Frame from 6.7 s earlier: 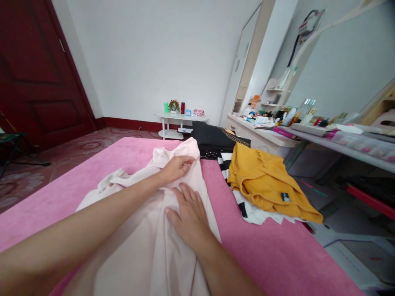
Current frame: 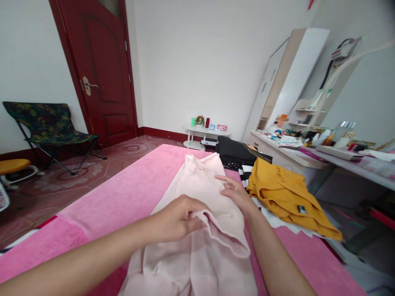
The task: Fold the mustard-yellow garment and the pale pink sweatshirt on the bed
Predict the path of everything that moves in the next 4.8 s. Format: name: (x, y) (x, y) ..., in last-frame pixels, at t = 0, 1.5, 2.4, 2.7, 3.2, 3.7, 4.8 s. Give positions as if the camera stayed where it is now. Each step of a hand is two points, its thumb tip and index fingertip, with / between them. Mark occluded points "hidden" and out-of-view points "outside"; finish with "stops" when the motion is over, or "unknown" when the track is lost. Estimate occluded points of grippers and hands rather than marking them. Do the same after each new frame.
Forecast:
pale pink sweatshirt: (201, 218) (194, 206) (198, 227) (196, 227) (188, 228) (202, 219) (204, 215)
left hand: (207, 224)/(216, 225) (213, 193)/(206, 179) (197, 197)/(189, 181) (181, 200)/(178, 185) (188, 197)/(186, 194) (206, 193)/(214, 188) (200, 182)/(200, 180)
right hand: (220, 192)/(216, 176) (214, 165)/(217, 167) (220, 201)/(222, 191) (217, 210)/(222, 195) (226, 205)/(228, 214) (222, 164)/(222, 167) (219, 166)/(220, 167)

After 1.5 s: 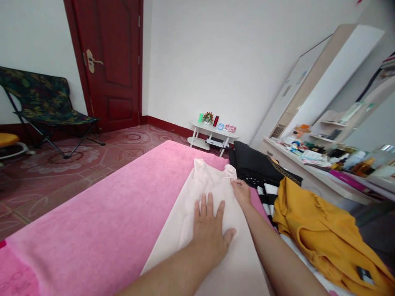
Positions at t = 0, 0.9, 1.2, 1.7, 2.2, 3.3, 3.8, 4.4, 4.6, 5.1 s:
pale pink sweatshirt: (204, 234) (211, 275) (209, 279) outside (215, 260) (218, 254) (214, 257) (211, 285) (208, 292) (202, 278)
left hand: (236, 229)/(223, 202) (213, 231)/(201, 202) (191, 234)/(187, 208) (207, 243)/(203, 232) (225, 225)/(235, 219) (217, 206)/(215, 202) (216, 207)/(216, 213) (214, 242)/(217, 219) (183, 280)/(196, 236) (192, 231)/(200, 202)
right hand: (231, 180)/(232, 182) (241, 239)/(242, 220) (241, 256)/(245, 229) (267, 268)/(265, 278) (242, 181)/(241, 184) (238, 183)/(238, 183) (228, 190)/(227, 180) (231, 220)/(227, 205) (251, 260)/(241, 234) (231, 233)/(229, 208)

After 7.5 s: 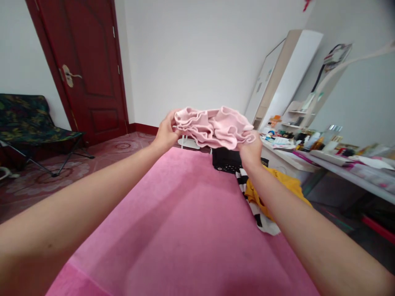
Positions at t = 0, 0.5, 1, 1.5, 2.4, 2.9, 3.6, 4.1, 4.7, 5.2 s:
pale pink sweatshirt: (213, 128) (202, 207) (201, 207) (202, 209) (204, 209) (202, 212) (200, 205) (201, 208) (200, 206) (199, 205)
left hand: (188, 126)/(183, 110) (169, 199)/(180, 203) (202, 189)/(200, 183) (202, 172)/(201, 173) (198, 170)/(196, 171) (195, 169)/(193, 172) (182, 193)/(182, 183) (178, 203)/(180, 201) (222, 246)/(224, 234) (220, 235)/(224, 232)
right hand: (236, 139)/(240, 131) (260, 209)/(260, 213) (212, 209)/(209, 214) (210, 199)/(212, 210) (236, 179)/(233, 179) (210, 184)/(218, 176) (227, 209)/(233, 200) (239, 216)/(234, 206) (238, 224)/(235, 226) (235, 226)/(232, 226)

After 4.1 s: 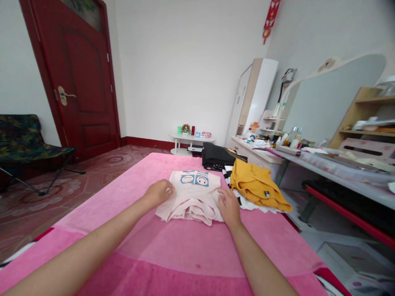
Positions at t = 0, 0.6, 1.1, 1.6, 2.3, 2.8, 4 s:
pale pink sweatshirt: (193, 195) (192, 193) (191, 193) (190, 193) (193, 197) (200, 183) (250, 171)
left hand: (174, 192)/(176, 192) (209, 216)/(210, 209) (207, 210)/(211, 209) (208, 213)/(213, 210) (175, 188)/(166, 189) (216, 214)/(217, 185) (185, 191)/(186, 183)
right hand: (222, 196)/(218, 191) (222, 204)/(220, 206) (220, 207)/(218, 207) (223, 202)/(222, 205) (219, 194)/(224, 192) unknown

